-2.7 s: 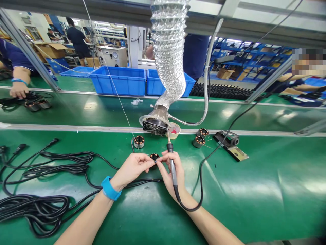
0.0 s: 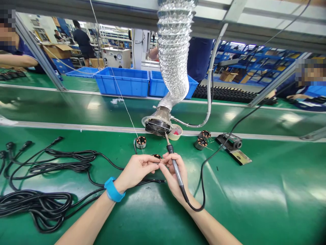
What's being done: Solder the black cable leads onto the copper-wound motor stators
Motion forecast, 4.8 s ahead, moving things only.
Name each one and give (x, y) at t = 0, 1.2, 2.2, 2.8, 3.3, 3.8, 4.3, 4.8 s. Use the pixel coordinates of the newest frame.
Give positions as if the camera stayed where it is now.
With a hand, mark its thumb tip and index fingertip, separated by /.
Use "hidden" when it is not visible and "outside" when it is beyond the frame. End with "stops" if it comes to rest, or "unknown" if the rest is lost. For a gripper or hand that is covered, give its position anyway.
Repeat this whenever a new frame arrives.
soldering iron with grey handle: (175, 165) (174, 167) (172, 169) (171, 169) (186, 169) (182, 172) stops
left hand: (160, 165)/(162, 163) (158, 163)/(157, 167) (158, 169)/(157, 172) (156, 164)/(156, 169) (151, 156)/(149, 160) stops
right hand: (161, 164)/(166, 160) (160, 163)/(165, 160) (161, 164)/(161, 164) (161, 164)/(160, 162) (175, 162)/(169, 157) (169, 165)/(163, 162) (169, 165)/(162, 162) (172, 166)/(165, 163)

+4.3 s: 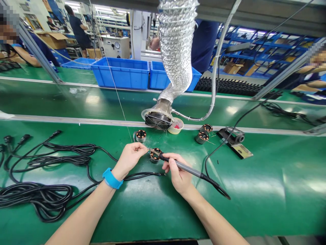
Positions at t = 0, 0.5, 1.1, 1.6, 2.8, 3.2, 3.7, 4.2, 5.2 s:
soldering iron with grey handle: (182, 166) (184, 167) (184, 167) (167, 160) (172, 163) (188, 174) (186, 172) (189, 171) (190, 172)
left hand: (150, 149)/(148, 153) (150, 149)/(147, 153) (149, 149)/(147, 153) (150, 150)/(149, 154) (151, 155)/(148, 160) stops
right hand: (170, 159)/(163, 156) (173, 159)/(166, 156) (172, 160)/(165, 157) (160, 154)/(155, 146) (165, 159)/(162, 152) (176, 165)/(168, 167) (173, 164)/(166, 165) (177, 161)/(170, 163) (178, 163)/(170, 164)

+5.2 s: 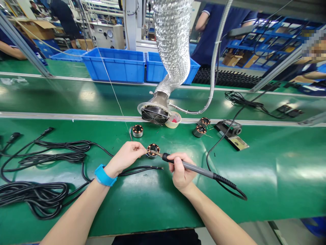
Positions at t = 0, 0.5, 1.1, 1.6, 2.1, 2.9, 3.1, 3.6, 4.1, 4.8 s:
soldering iron with grey handle: (187, 165) (188, 166) (184, 166) (165, 157) (158, 159) (159, 160) (161, 160) (160, 162) (162, 161) (167, 160)
right hand: (176, 157)/(167, 158) (176, 157)/(167, 158) (171, 157)/(166, 154) (156, 153)/(155, 144) (152, 154)/(147, 147) (154, 154)/(149, 147) (157, 155)/(151, 148) (154, 158)/(150, 150) (156, 157)/(153, 150) (157, 156)/(159, 147)

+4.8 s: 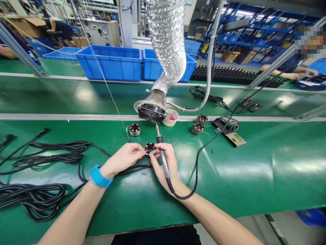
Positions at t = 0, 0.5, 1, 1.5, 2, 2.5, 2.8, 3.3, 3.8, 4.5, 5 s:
soldering iron with grey handle: (164, 159) (182, 168) (182, 173) (181, 172) (185, 168) (185, 168) (185, 168) (185, 169) (164, 160) (159, 154) (159, 154)
thin silver solder wire: (119, 114) (119, 114) (120, 114) (120, 115) (120, 115) (120, 115) (120, 116) (120, 115) (122, 113) (119, 106) (122, 103)
left hand: (148, 150)/(145, 157) (147, 152)/(144, 158) (147, 151)/(145, 156) (148, 151)/(144, 156) (148, 151)/(145, 156) (148, 151)/(145, 156) (147, 151)/(144, 156) (148, 151)/(145, 156) (148, 153)/(145, 155) (150, 149)/(146, 152) (153, 148)/(150, 152)
right hand: (153, 154)/(155, 146) (167, 159)/(163, 157) (168, 162)/(162, 164) (167, 161)/(162, 163) (171, 158)/(165, 160) (172, 159)/(164, 160) (171, 159)/(164, 160) (172, 158)/(165, 158) (156, 155)/(153, 147) (152, 154)/(148, 143) (153, 153)/(149, 143)

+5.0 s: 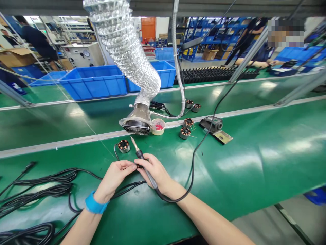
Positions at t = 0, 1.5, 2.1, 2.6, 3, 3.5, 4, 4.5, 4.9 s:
soldering iron with grey handle: (146, 169) (157, 179) (160, 175) (161, 167) (159, 165) (154, 166) (153, 166) (155, 169) (167, 166)
copper-wound motor stator: (139, 165) (137, 159) (128, 148) (114, 133) (110, 115) (80, 126) stops
copper-wound motor stator: (124, 146) (124, 146) (124, 146) (108, 130) (96, 128) (71, 124) stops
bundle of black power cables: (48, 185) (48, 185) (48, 185) (48, 185) (48, 185) (50, 181) (46, 133) (40, 119) (40, 119)
thin silver solder wire: (95, 133) (98, 148) stops
left hand: (140, 165)/(138, 168) (145, 165)/(141, 151) (135, 155)/(132, 146) (120, 138)/(117, 133) (117, 118)/(111, 114) (50, 189)/(62, 163) (36, 141)/(39, 133) (86, 158)/(87, 166) (122, 177)/(125, 179)
right hand: (141, 169)/(135, 161) (150, 172)/(146, 167) (153, 170)/(149, 167) (156, 169)/(152, 167) (156, 168)/(151, 165) (148, 168)/(145, 164) (150, 167)/(144, 164) (147, 167)/(143, 163) (161, 164)/(157, 155)

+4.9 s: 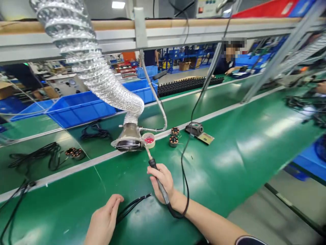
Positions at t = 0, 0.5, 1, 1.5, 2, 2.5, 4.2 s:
soldering iron with grey handle: (158, 178) (176, 145) (174, 158) (181, 189) (207, 157) (203, 151) (199, 177)
copper-wound motor stator: (174, 142) (172, 139) (167, 156) (168, 183) stops
bundle of black power cables: (130, 206) (135, 204) outside (140, 221) (140, 221) (140, 221) hidden
thin silver solder wire: (97, 170) (97, 170) (97, 170) (114, 147) (114, 146) (132, 148) (160, 192)
left hand: (119, 200)/(123, 201) (136, 208)/(133, 208) (144, 214)/(142, 220) (139, 161)/(140, 157) (143, 161)/(142, 163) (163, 147)/(163, 146) (183, 167)/(182, 170)
right hand: (152, 177)/(147, 170) (174, 144)/(170, 140) (171, 161)/(167, 156) (177, 194)/(172, 188) (203, 158)/(199, 153) (204, 154)/(197, 149) (187, 170)/(189, 169)

